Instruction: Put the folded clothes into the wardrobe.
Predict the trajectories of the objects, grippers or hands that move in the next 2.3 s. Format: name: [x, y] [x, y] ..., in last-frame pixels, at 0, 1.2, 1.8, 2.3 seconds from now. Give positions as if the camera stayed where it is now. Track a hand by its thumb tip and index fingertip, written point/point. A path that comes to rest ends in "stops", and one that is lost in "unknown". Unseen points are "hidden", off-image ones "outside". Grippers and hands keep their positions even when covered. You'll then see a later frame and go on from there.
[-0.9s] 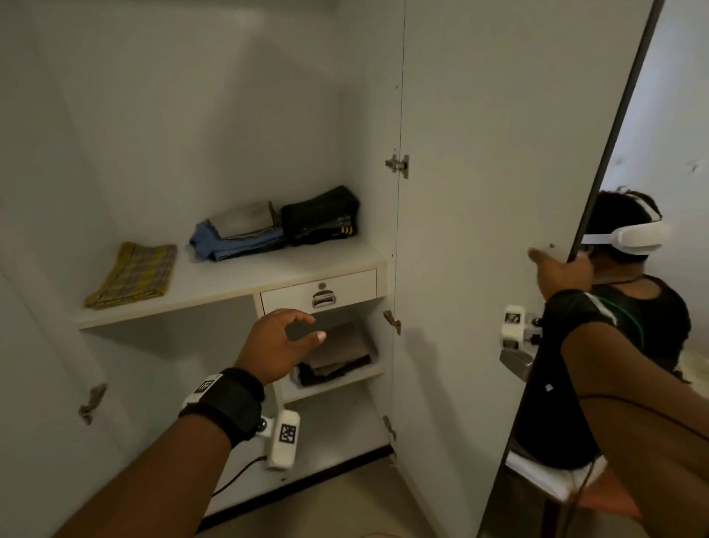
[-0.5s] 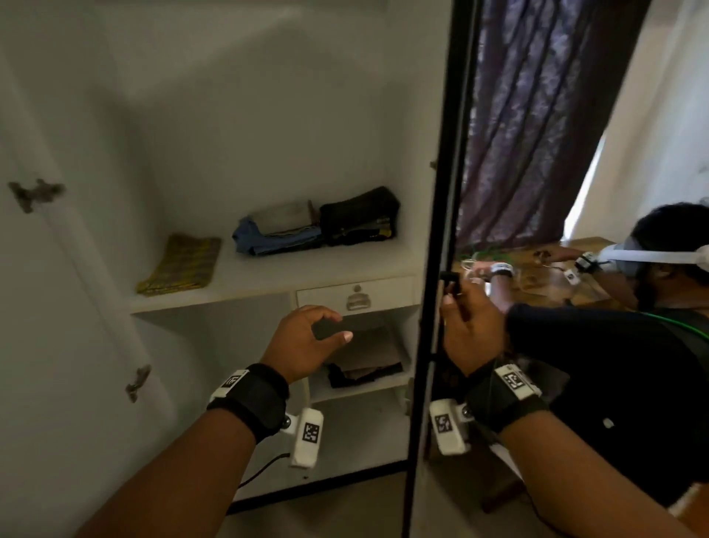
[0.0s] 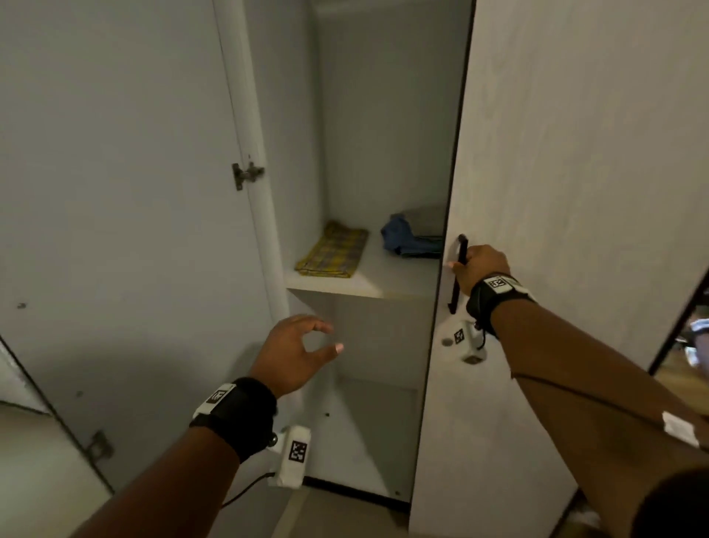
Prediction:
pale wood wardrobe door with black handle and keyhole: [559, 255] [533, 259] [549, 251] [538, 268]
pale wood wardrobe door with black handle: [133, 255] [294, 271] [340, 225] [337, 220]
left hand: [343, 347]/[331, 335] [270, 336]/[284, 365] [424, 267]/[416, 279] [424, 268]/[413, 277]
right hand: [450, 264]/[462, 268] [450, 273]/[456, 285] [447, 267]/[452, 276] [448, 269]/[453, 279]

